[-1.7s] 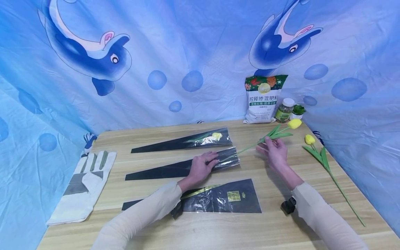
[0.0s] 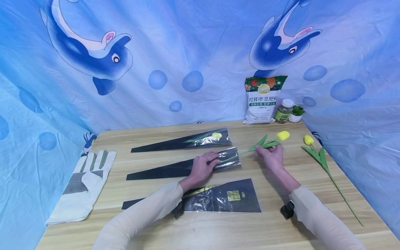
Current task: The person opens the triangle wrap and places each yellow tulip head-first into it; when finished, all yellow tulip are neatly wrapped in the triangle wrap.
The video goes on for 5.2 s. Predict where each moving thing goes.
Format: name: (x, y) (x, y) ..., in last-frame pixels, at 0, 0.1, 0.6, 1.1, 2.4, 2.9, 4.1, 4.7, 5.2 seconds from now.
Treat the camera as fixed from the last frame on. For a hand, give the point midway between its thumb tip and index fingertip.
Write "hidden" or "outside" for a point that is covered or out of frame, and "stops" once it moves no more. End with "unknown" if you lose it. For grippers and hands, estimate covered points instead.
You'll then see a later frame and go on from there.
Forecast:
yellow tulip: (252, 149) (251, 149) (250, 149) (248, 151) (236, 155) (236, 155) (229, 156) (227, 157) (225, 158)
right hand: (260, 145) (260, 144) (264, 142) (261, 145) (251, 152) (255, 150) (243, 153) (242, 157) (244, 160)

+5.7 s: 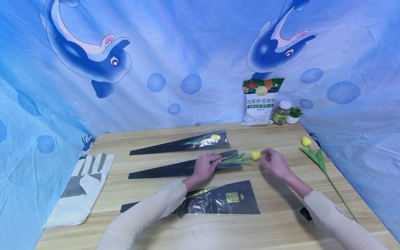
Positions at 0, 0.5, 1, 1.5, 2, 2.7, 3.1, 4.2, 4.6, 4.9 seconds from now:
yellow tulip: (224, 162) (223, 161) (219, 162) (211, 163) (203, 164) (197, 164) stops
black triangular flower wrap: (202, 201) (202, 201) (202, 201) (202, 201) (202, 201) (202, 201) (202, 201) (198, 195) stops
left hand: (218, 159) (219, 160) (219, 159) (220, 159) (220, 159) (220, 159) (220, 157) (230, 191) stops
right hand: (258, 159) (255, 155) (248, 156) (241, 157) (237, 159) (233, 158) (238, 155) (257, 164) (257, 167) (257, 169)

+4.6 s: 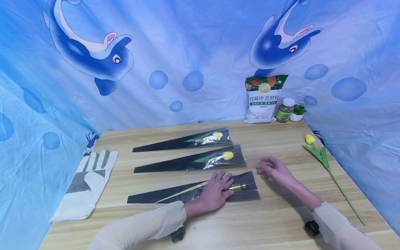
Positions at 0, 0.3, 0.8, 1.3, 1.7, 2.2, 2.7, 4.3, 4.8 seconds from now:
right hand: (259, 164) (259, 167) (255, 175) (256, 170) stops

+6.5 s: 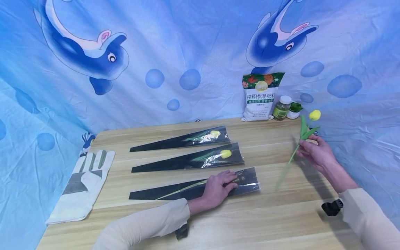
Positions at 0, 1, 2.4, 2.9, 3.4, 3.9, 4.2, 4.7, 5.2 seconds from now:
yellow tulip: (298, 148) (288, 146) (275, 161) (273, 162) (271, 164) (269, 166) (266, 168) (264, 170) (259, 172)
right hand: (302, 140) (293, 142) (278, 156) (278, 157) (279, 158) (280, 160) (281, 162) (280, 165) (277, 167)

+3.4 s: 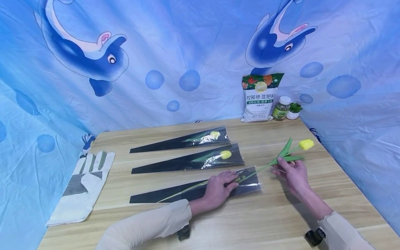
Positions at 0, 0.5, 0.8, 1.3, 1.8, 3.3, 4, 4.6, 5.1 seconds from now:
yellow tulip: (271, 165) (269, 166) (266, 168) (264, 170) (259, 172) (245, 178) (241, 179) stops
right hand: (278, 158) (280, 160) (281, 162) (279, 166) (277, 168) (262, 177) (262, 181) (281, 174) (279, 174)

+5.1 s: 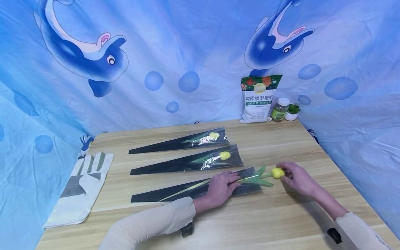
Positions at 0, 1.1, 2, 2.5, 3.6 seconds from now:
yellow tulip: (240, 181) (233, 182) (227, 183) (224, 183) (213, 186)
right hand: (278, 174) (267, 177) (262, 178) (259, 179) (256, 176)

